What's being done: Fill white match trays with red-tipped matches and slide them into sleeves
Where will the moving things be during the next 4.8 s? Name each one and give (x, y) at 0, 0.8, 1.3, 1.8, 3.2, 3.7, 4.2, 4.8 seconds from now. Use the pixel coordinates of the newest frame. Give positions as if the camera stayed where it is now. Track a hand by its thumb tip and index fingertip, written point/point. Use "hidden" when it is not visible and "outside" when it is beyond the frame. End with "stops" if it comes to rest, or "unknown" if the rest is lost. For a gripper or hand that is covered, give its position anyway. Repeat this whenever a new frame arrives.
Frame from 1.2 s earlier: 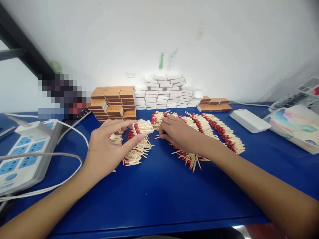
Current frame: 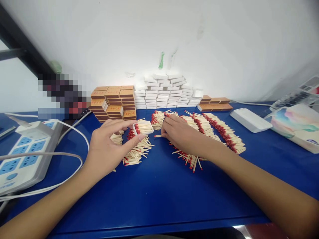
white match tray: (144, 128) (151, 138) (152, 139) (150, 138) (149, 132) (150, 137) (145, 132) (138, 121)
orange matchbox sleeve: (130, 114) (130, 114) (130, 114) (130, 114) (130, 114) (130, 114) (128, 114) (164, 116)
small bunch of red-tipped matches: (159, 136) (153, 134) (153, 137) hidden hidden hidden hidden hidden
left hand: (143, 135)/(138, 124) (150, 145)/(147, 131) (151, 148)/(148, 133) (152, 147)/(148, 132) (147, 140)/(142, 126) (149, 145)/(145, 130) (146, 140)/(142, 125) (138, 128)/(132, 118)
right hand: (164, 133)/(165, 137) (161, 131)/(164, 139) (158, 135)/(159, 140) (157, 139)/(152, 140) (162, 130)/(155, 128) (139, 111)/(144, 118) (128, 115)/(136, 118) (170, 112)/(174, 121)

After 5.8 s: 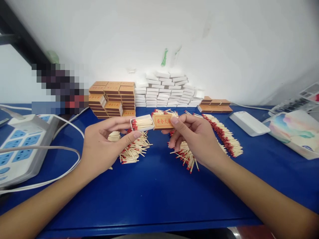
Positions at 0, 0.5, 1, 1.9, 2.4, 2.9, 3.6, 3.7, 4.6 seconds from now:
white match tray: (143, 123) (144, 127) (145, 131) (139, 135) (143, 138) hidden hidden hidden hidden
orange matchbox sleeve: (163, 121) (163, 123) (162, 127) (155, 135) (156, 134) (153, 137) (186, 102) (224, 83) (225, 101)
left hand: (142, 134)/(135, 119) (144, 139)/(139, 123) (146, 141)/(141, 125) (145, 136)/(143, 128) (142, 132)/(145, 129) (146, 137)/(149, 124) (144, 135)/(145, 127) (144, 136)/(145, 129) (144, 139)/(145, 136)
right hand: (172, 118)/(174, 131) (172, 117)/(170, 129) (169, 119)/(170, 131) (159, 129)/(163, 137) (163, 126)/(161, 125) (162, 128)/(154, 125) (194, 103)/(187, 96) (226, 84)/(220, 83) (219, 101)/(220, 103)

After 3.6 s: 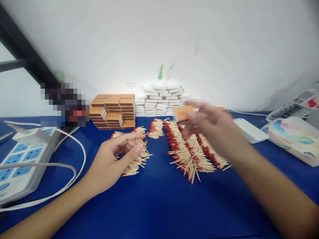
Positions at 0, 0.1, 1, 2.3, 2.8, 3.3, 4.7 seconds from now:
orange matchbox sleeve: (184, 113) (219, 93) (224, 108) hidden hidden (221, 110) (221, 110)
white match tray: (173, 86) (173, 86) (173, 86) (173, 86) (171, 86) (149, 134) (133, 130)
left hand: (144, 147)/(145, 138) (144, 148)/(145, 140) (144, 150)/(145, 146) (138, 154)/(146, 149) (138, 153)/(146, 149) (142, 150)/(140, 131) (131, 137)/(127, 128)
right hand: (191, 114)/(184, 106) (221, 95)/(215, 93) (217, 109)/(218, 110) (183, 80)/(182, 83) (177, 85)/(176, 88) (158, 137)/(156, 141) (151, 151)/(153, 155)

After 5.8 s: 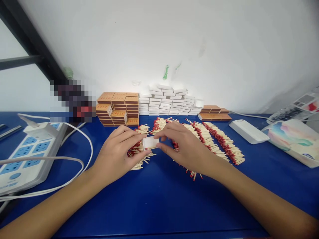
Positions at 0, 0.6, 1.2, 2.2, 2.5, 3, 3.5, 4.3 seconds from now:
white match tray: (151, 143) (143, 131) (144, 132) (149, 141) (148, 139) (141, 129) (142, 129) (146, 136)
small bunch of red-tipped matches: hidden hidden (148, 155) (151, 141) (149, 143) hidden hidden hidden
small bunch of red-tipped matches: hidden hidden hidden hidden hidden hidden (147, 144) (153, 135)
left hand: (149, 149)/(148, 137) (143, 137)/(139, 126) (144, 138)/(140, 127) (149, 149)/(149, 135) (148, 145)/(146, 132) (142, 135)/(136, 126) (142, 136)/(137, 126) (147, 143)/(144, 130)
right hand: (160, 142)/(155, 140) (154, 155)/(156, 157) (151, 155)/(152, 157) (159, 141)/(159, 144) (160, 139)/(158, 141) (155, 149)/(156, 151) (149, 146)/(151, 149) (161, 137)/(162, 139)

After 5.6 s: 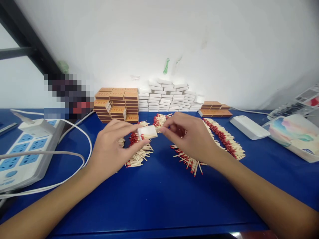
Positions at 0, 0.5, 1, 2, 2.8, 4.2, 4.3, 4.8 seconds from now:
white match tray: (148, 133) (143, 127) (143, 127) (144, 128) (147, 135) (143, 128) stops
left hand: (148, 141)/(146, 127) (144, 133)/(139, 123) (143, 134)/(138, 124) (144, 135)/(140, 124) (148, 142)/(145, 129) (145, 136)/(140, 125) stops
right hand: (162, 129)/(165, 133) (160, 133)/(158, 134) (159, 131)/(157, 132) (156, 134)/(158, 136) (156, 130)/(158, 134) (158, 132)/(157, 133) stops

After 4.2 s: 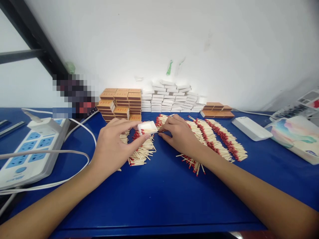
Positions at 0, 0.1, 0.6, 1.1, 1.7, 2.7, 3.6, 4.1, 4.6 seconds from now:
white match tray: (148, 127) (148, 127) (148, 128) (148, 128) (148, 128) (148, 129) (150, 134) (152, 137) (147, 128)
left hand: (149, 135)/(144, 124) (148, 135)/(144, 124) (149, 135)/(145, 124) (149, 135)/(144, 125) (149, 135)/(144, 124) (149, 135)/(144, 125) (153, 141)/(149, 127) (154, 144)/(152, 131) (149, 135)/(143, 124)
right hand: (161, 132)/(159, 133) (161, 132)/(159, 132) (162, 131)/(160, 133) (162, 132)/(162, 134) (165, 133)/(167, 134) (164, 134)/(166, 135) (162, 131)/(164, 135) (157, 136)/(161, 138) (166, 132)/(164, 134)

